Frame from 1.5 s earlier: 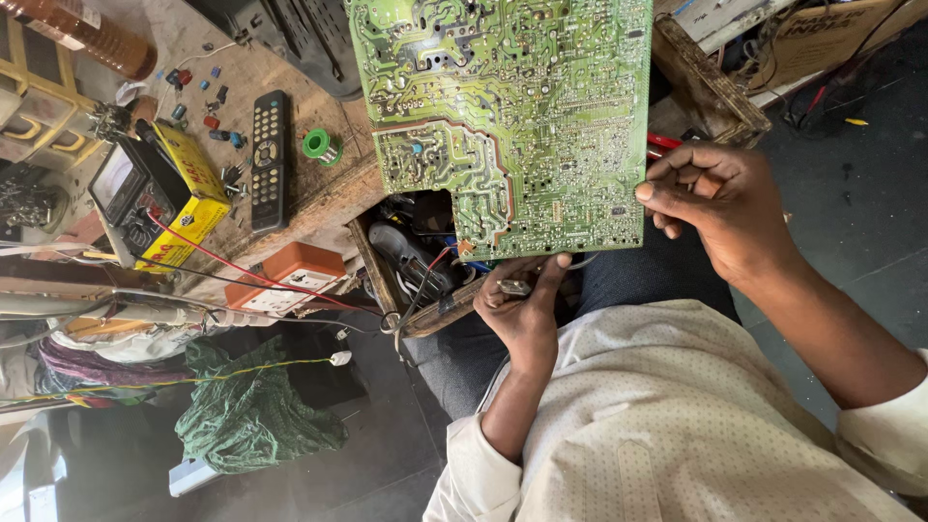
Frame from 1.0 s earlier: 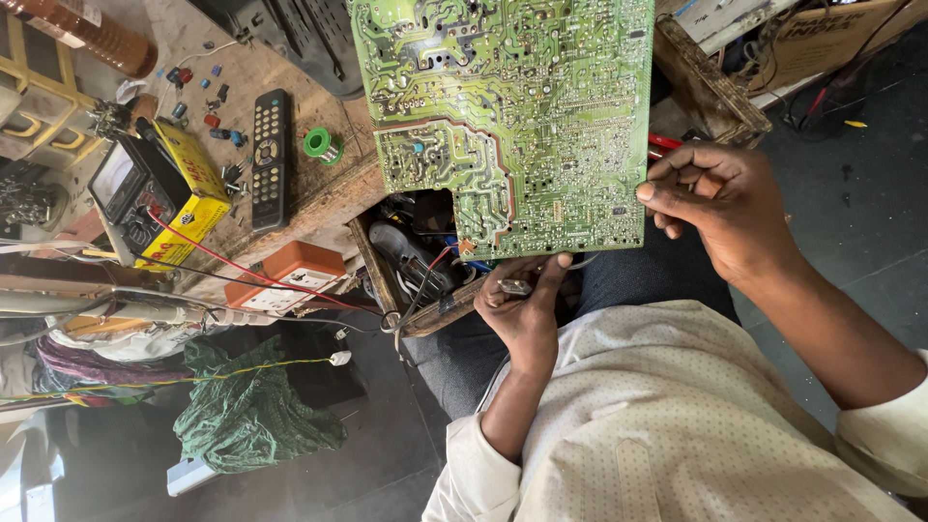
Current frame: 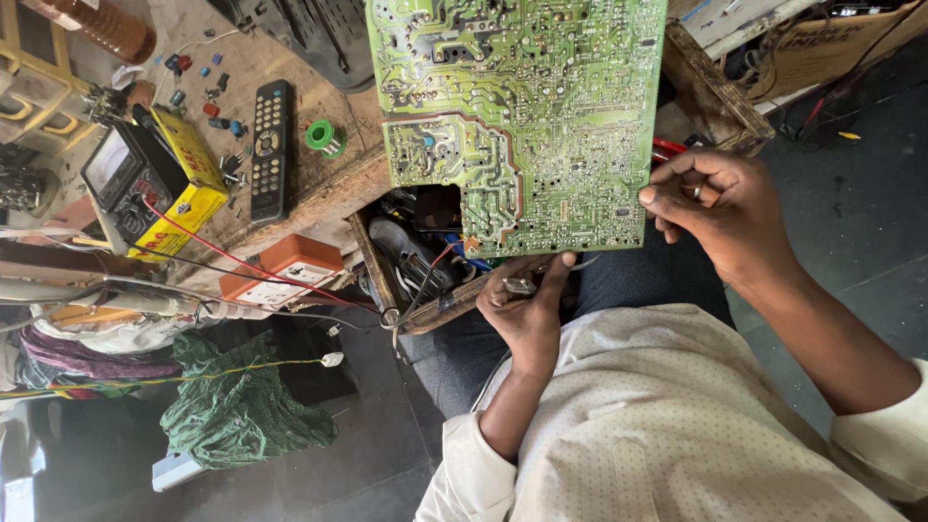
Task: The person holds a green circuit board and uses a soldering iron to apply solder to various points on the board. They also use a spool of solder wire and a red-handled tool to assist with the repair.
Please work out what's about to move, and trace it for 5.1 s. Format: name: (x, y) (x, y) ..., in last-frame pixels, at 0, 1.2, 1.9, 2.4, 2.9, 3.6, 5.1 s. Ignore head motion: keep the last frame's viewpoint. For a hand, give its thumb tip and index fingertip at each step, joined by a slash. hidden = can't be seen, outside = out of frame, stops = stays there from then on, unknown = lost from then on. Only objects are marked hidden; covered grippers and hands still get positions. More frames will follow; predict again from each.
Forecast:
green circuit board: (521, 104) (494, 103) (473, 109) (455, 121) (524, 105) stops
two-pin power plug with cord: (518, 286) (493, 281) (474, 280) (464, 288) (494, 278) stops
small metal pin: hidden hidden hidden hidden hidden (572, 261) (569, 237)
left hand: (567, 257)/(551, 253) (540, 255)/(528, 250) (516, 264)/(512, 256) (508, 267)/(503, 261) (537, 260)/(531, 256) (544, 269)/(530, 255) (525, 254)/(529, 257)
right hand: (648, 198)/(650, 189) (860, 87)/(848, 89) outside outside unknown

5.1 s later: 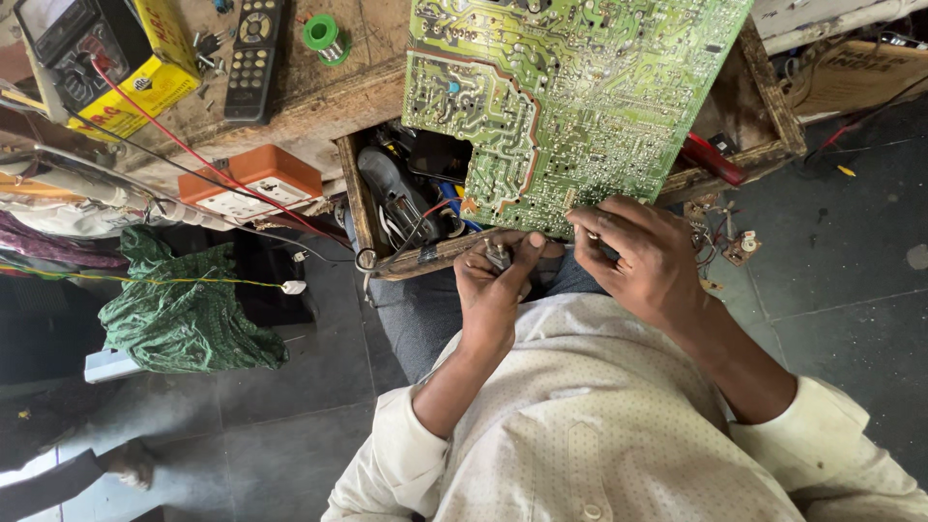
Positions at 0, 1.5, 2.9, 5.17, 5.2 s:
two-pin power plug with cord: (497, 257) (497, 258) (496, 256) (489, 239) (490, 239)
left hand: (536, 238)/(538, 242) (535, 239)/(540, 242) (535, 239)/(540, 242) (528, 220)/(528, 236) (529, 219)/(529, 235)
right hand: (578, 229)/(575, 211) (574, 233)/(568, 212) (570, 231)/(567, 211) outside outside

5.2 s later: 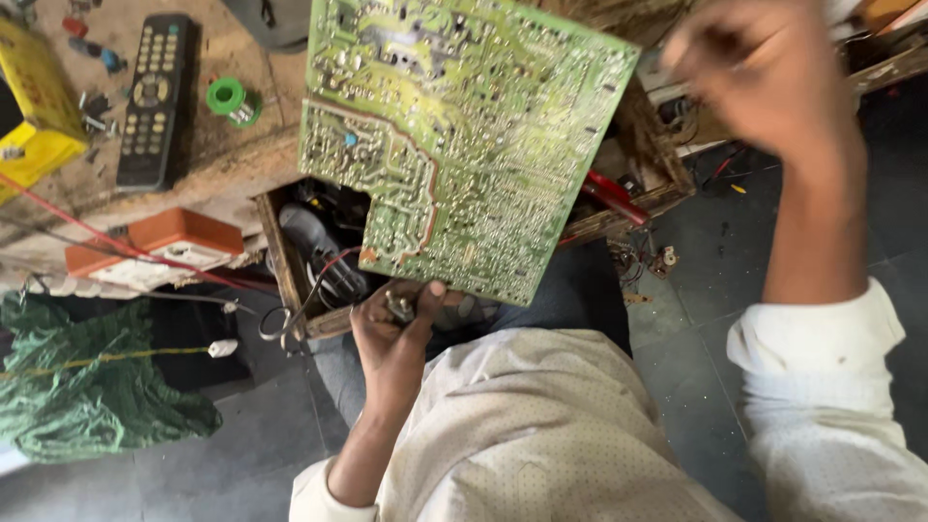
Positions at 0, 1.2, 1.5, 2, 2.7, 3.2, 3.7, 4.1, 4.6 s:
green circuit board: (461, 139) (420, 176) (402, 179) (384, 183) (392, 179) (404, 175) (407, 171) (417, 167) (399, 166)
red toothbrush: (606, 183) (604, 157) (604, 150) (501, 297) (464, 302) (472, 303) (476, 280) (560, 201) (554, 234)
two-pin power plug with cord: (400, 307) (381, 331) (372, 333) (381, 349) (392, 341) (396, 344) (388, 343) (387, 343) (394, 349)
left hand: (437, 285)/(440, 300) (402, 319)/(414, 326) (391, 318)/(405, 328) (394, 322)/(400, 314) (407, 319)/(410, 311) (409, 314)/(410, 306) (408, 317)/(410, 304) (411, 320)/(411, 301) (415, 330)/(413, 310)
right hand: (683, 46)/(693, 30) (584, 164)/(595, 132) (618, 150)/(611, 143) (538, 325)/(532, 301) (507, 316)/(481, 307) (523, 317)/(479, 311) (518, 301)/(483, 289) (558, 260)/(569, 217) (512, 293)/(531, 254)

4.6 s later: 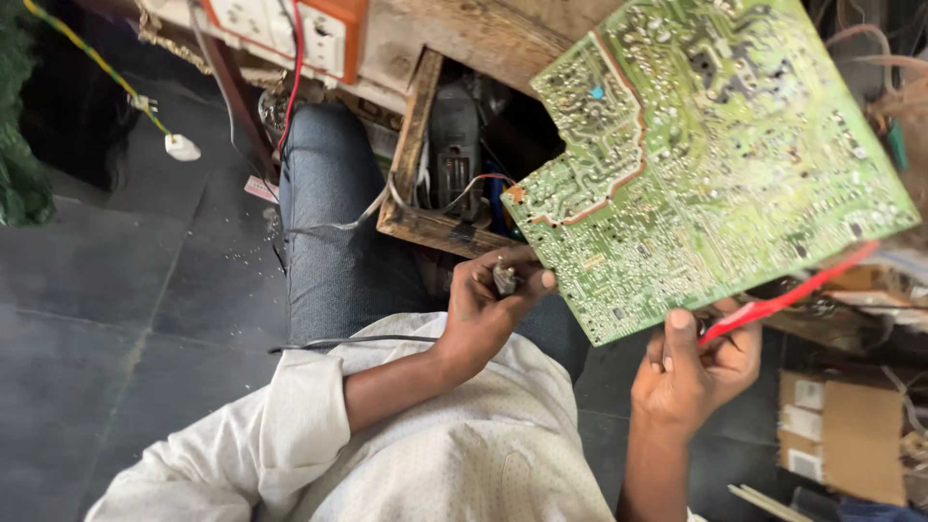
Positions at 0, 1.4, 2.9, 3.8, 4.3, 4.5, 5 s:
green circuit board: (703, 160) (733, 146) (724, 149) (687, 151) (681, 144) stops
red toothbrush: (783, 300) (816, 298) (807, 296) (681, 259) (677, 260) (715, 262) (784, 271)
two-pin power plug with cord: (505, 278) (512, 279) (513, 280) (516, 232) (509, 236) stops
left hand: (552, 279)/(555, 261) (551, 278)/(557, 256) (554, 277)/(558, 261) (520, 254)/(526, 179) (502, 263)/(515, 178) stops
right hand: (678, 313)/(713, 297) (690, 313)/(722, 305) (687, 311)/(718, 300) (622, 287)/(649, 285) (634, 286)/(647, 286) (670, 292)/(672, 292) (733, 295)/(725, 306)

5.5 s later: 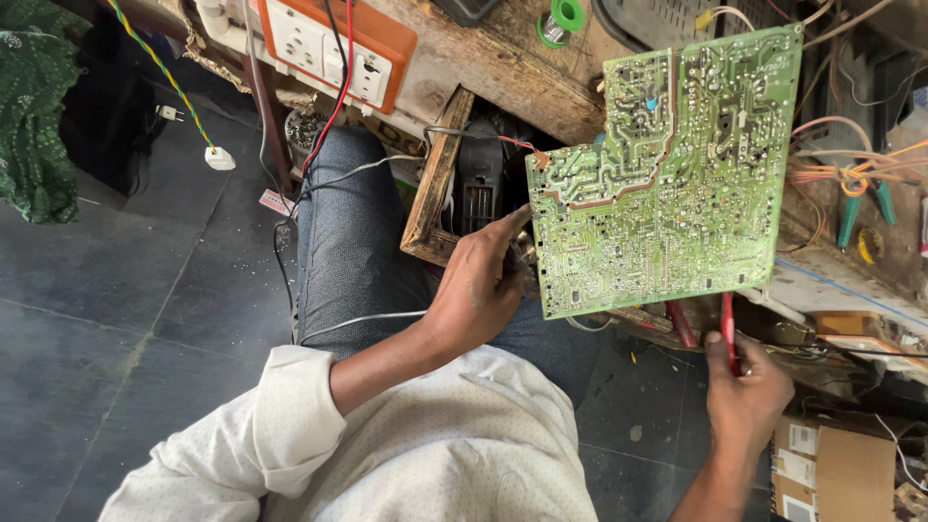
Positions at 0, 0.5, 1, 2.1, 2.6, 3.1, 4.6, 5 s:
green circuit board: (676, 181) (672, 183) (656, 187) (657, 196) (657, 196) (657, 196) (665, 200) (669, 189)
red toothbrush: (728, 322) (711, 320) (700, 321) (716, 344) stops
two-pin power plug with cord: (521, 251) (525, 247) (506, 254) (472, 325) (542, 375) (603, 393) (501, 319) (498, 321)
small metal pin: hidden hidden hidden hidden hidden (651, 385) hidden (580, 280)
left hand: (514, 278)/(533, 202) (515, 272)/(538, 202) (510, 269)/(526, 206) (507, 319)/(515, 301) (599, 391)/(600, 355) (644, 406)/(650, 394) (552, 316)/(537, 316) (540, 317)/(535, 319)
right hand: (716, 336)/(730, 332) (717, 320)/(722, 310) (733, 317)/(742, 318) unknown

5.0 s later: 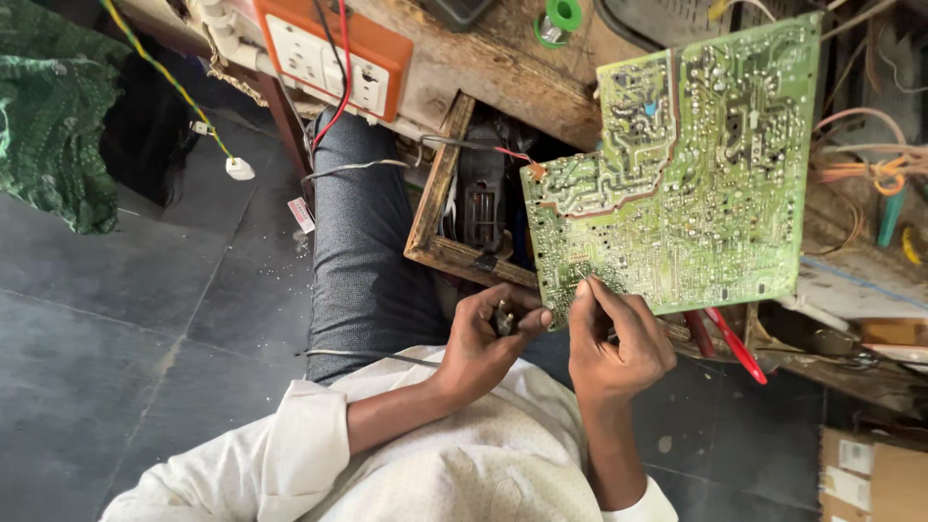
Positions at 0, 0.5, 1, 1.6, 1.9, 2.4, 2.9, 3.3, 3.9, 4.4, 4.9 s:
small metal pin: (584, 278) (568, 265) stops
right hand: (587, 282)/(595, 275) (571, 272)/(577, 267) stops

